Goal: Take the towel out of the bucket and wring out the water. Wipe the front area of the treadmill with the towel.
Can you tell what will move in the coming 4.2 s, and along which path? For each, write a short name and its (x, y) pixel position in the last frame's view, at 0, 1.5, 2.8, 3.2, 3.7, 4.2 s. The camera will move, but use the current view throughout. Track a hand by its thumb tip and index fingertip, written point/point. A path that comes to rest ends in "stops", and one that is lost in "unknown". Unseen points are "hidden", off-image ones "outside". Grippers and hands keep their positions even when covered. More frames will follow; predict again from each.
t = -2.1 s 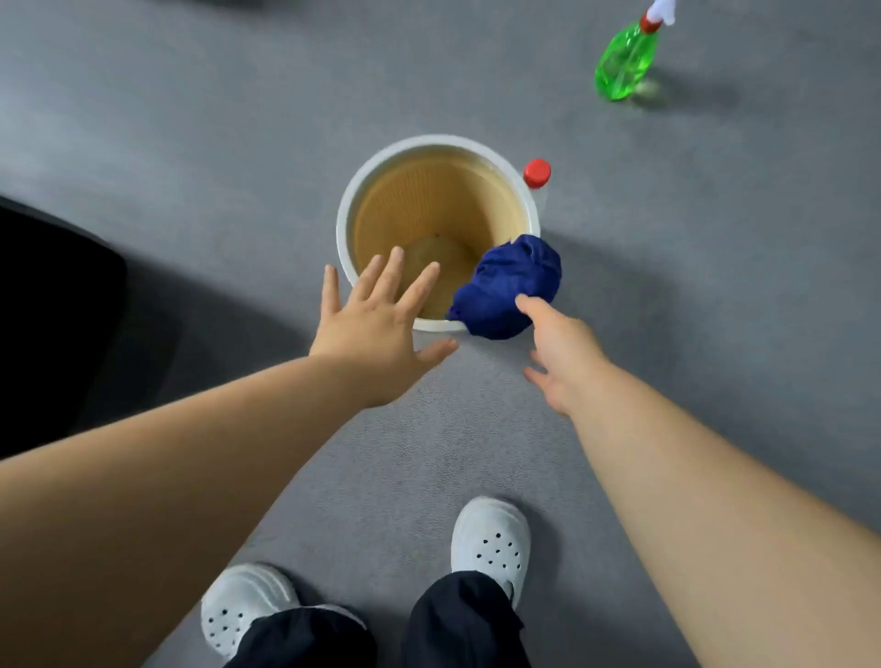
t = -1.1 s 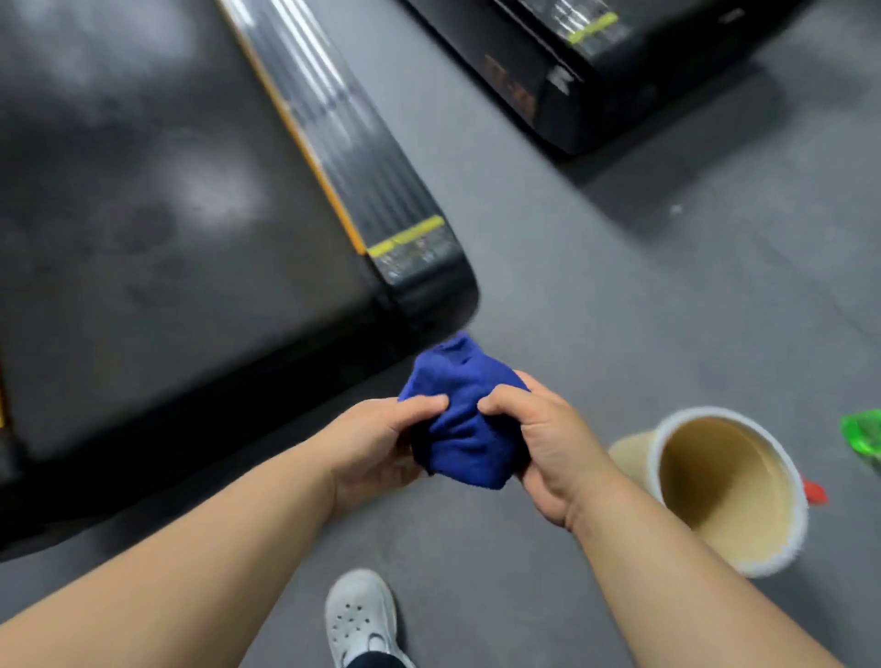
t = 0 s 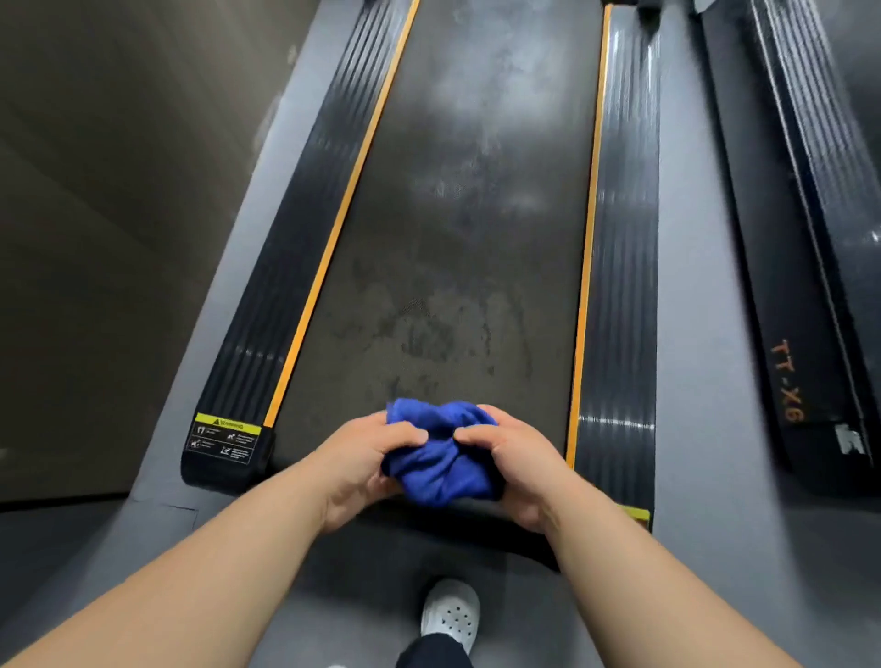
blue towel: (442, 452) outside outside outside outside outside
left hand: (428, 442)/(436, 423) outside outside stops
right hand: (454, 442)/(438, 421) outside outside outside/(428, 1) outside outside

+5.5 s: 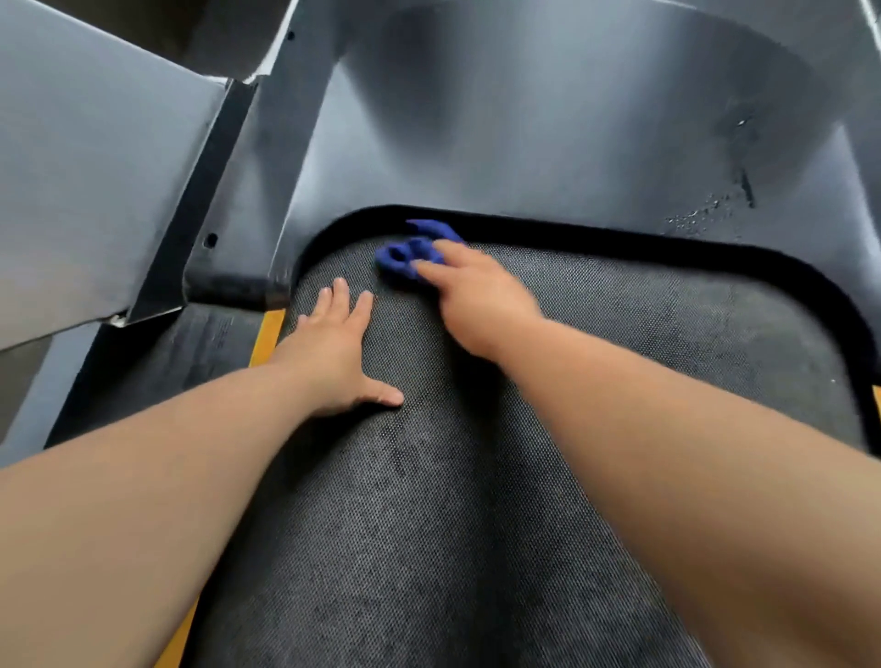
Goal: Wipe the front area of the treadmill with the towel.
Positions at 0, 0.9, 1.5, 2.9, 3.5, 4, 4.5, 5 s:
blue towel: (417, 252) (536, 280) (520, 295) (748, 302) (744, 296) (750, 289) (792, 389) (739, 409)
left hand: (404, 401)/(363, 286) (431, 395)/(377, 286) (395, 408)/(364, 305) (651, 423)/(630, 300) (627, 433)/(618, 316) (624, 436)/(616, 318) (622, 437)/(616, 314) (619, 431)/(614, 323)
right hand: (436, 288)/(412, 262) (520, 345)/(504, 314) (511, 359)/(493, 316) (743, 353)/(729, 314) (795, 331)/(774, 302) (815, 297)/(799, 286) (844, 420)/(831, 379) (779, 440)/(764, 412)

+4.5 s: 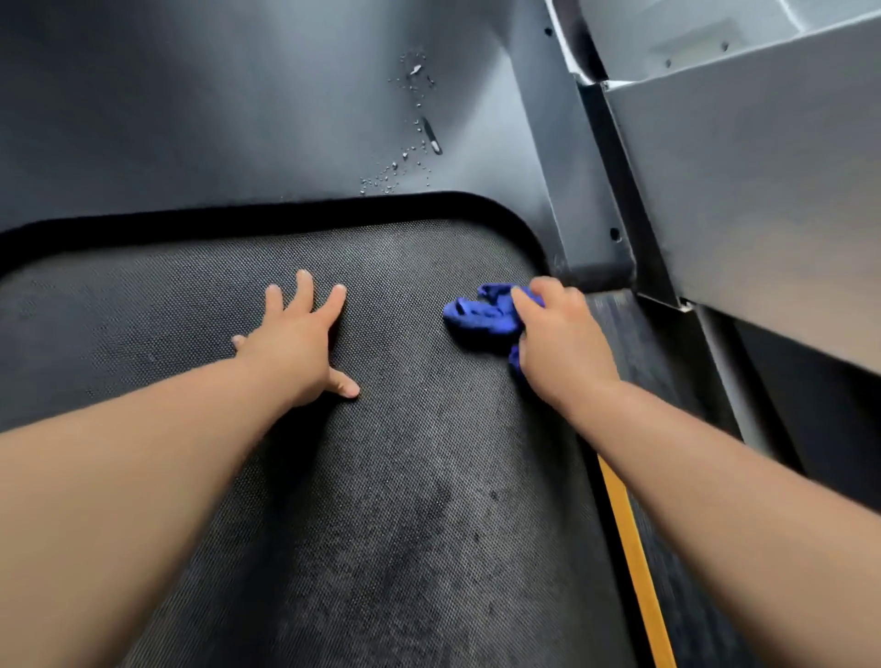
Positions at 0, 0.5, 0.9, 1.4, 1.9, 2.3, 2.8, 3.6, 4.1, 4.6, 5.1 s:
blue towel: (493, 314) (449, 344) (435, 325) (370, 279) (416, 228) (329, 271) (405, 329) (455, 352) (456, 353) (366, 321) (396, 321)
left hand: (360, 398)/(341, 282) (352, 394)/(335, 293) (339, 399)/(334, 296) (270, 378)/(242, 285) (261, 393)/(233, 302) (265, 394)/(237, 302) (269, 385)/(239, 296) (423, 285)/(437, 308) (400, 309)/(414, 295) (350, 253)/(371, 273) (340, 343)/(366, 252)
right hand: (527, 331)/(520, 297) (476, 364)/(475, 340) (475, 352)/(456, 325) (412, 304)/(404, 287) (446, 255)/(447, 241) (378, 295)/(364, 276) (407, 365)/(412, 301) (454, 346)/(447, 332) (522, 298)/(452, 319) (436, 348)/(447, 287) (464, 328)/(452, 316)

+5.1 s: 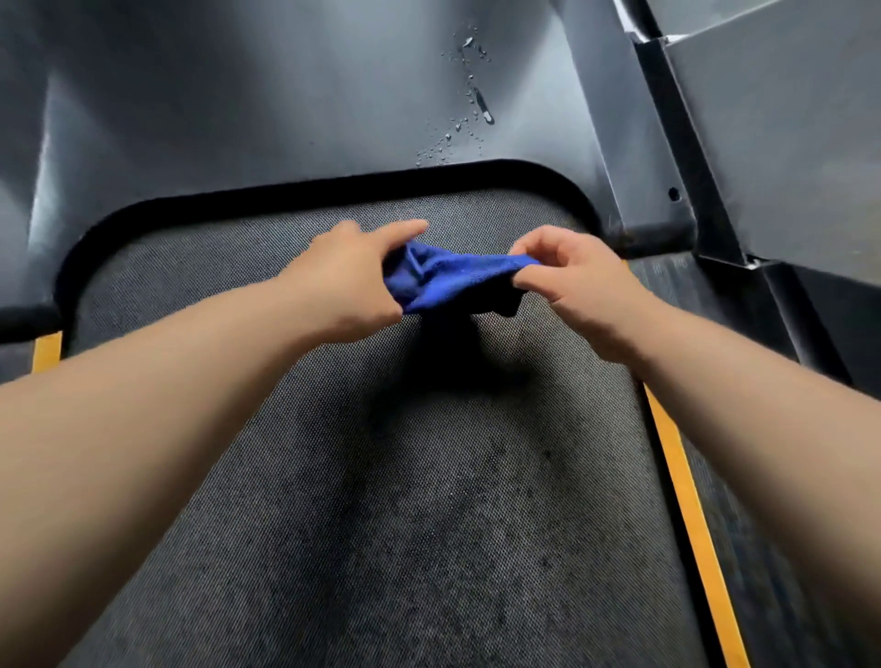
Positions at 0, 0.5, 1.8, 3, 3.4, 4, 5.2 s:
blue towel: (454, 278) (447, 277) (598, 311) (590, 310) (574, 381) (493, 240) (448, 299)
left hand: (402, 299)/(426, 214) (414, 250)/(430, 215) (576, 347)/(581, 345) (564, 328)/(560, 323) (536, 393)/(544, 376) (467, 281)/(478, 271) (330, 387)/(302, 301)
right hand: (519, 285)/(509, 270) (537, 266)/(524, 258) (644, 338)/(644, 278) (642, 337)/(641, 278) (640, 334)/(646, 271) (600, 333)/(593, 269) (468, 308)/(470, 294)

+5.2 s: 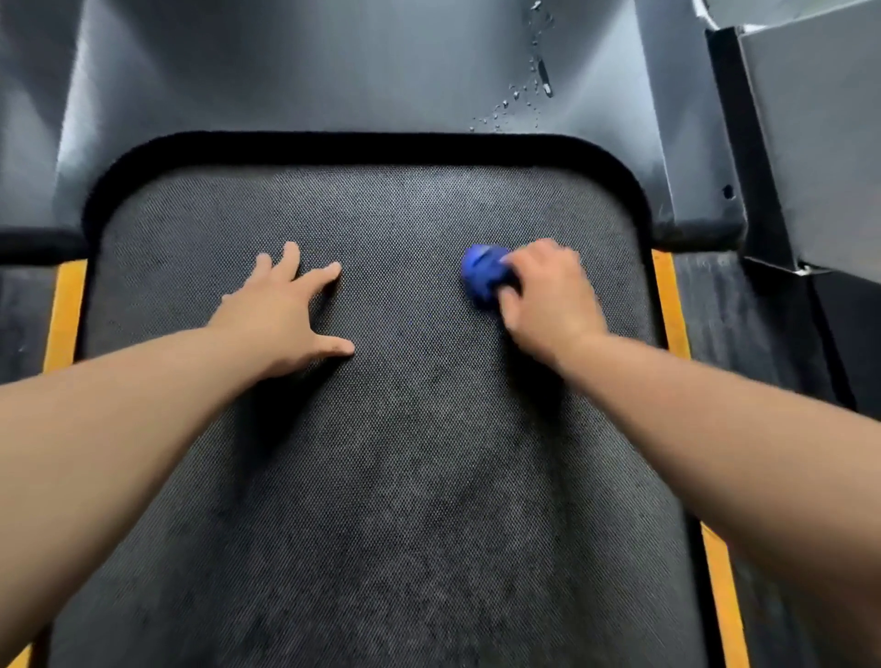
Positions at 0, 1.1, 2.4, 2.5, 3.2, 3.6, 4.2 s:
blue towel: (487, 273) (443, 234) (325, 290) (203, 250) (362, 331) (339, 320) (206, 301)
left hand: (359, 349)/(337, 259) (293, 377)/(269, 271) (311, 312)/(309, 299) (212, 273)/(207, 256) (351, 380)/(359, 351) (342, 370)/(346, 340) (174, 337)/(189, 303)
right hand: (508, 284)/(509, 271) (429, 277)/(434, 262) (435, 283)/(416, 239) (429, 289)/(413, 240) (422, 283)/(413, 233) (434, 300)/(421, 249) (316, 303)/(298, 255)

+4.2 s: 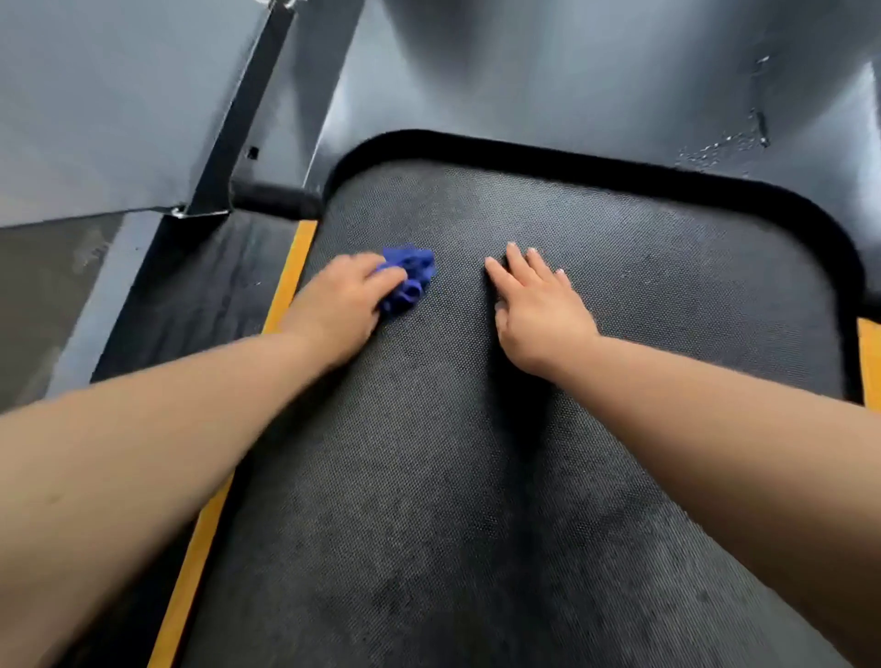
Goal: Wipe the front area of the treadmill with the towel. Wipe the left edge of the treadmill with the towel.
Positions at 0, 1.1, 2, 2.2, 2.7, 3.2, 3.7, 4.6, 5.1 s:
blue towel: (405, 275) (347, 220) (300, 383) (290, 421) (330, 316) (323, 316) (328, 356) (446, 327) (468, 363)
left hand: (374, 301)/(388, 275) (342, 248)/(340, 251) (289, 406)/(302, 386) (166, 395)/(196, 360) (215, 454)/(198, 398) (210, 473)/(203, 394) (209, 472)/(200, 392) (374, 451)/(335, 369) (365, 429)/(348, 360)
right hand: (500, 298)/(491, 251) (453, 321)/(451, 271) (401, 397)/(369, 318) (301, 486)/(281, 405) (324, 362)/(334, 323) (329, 364)/(337, 328) (345, 404)/(344, 370) (474, 389)/(447, 364) (469, 419)/(468, 366)

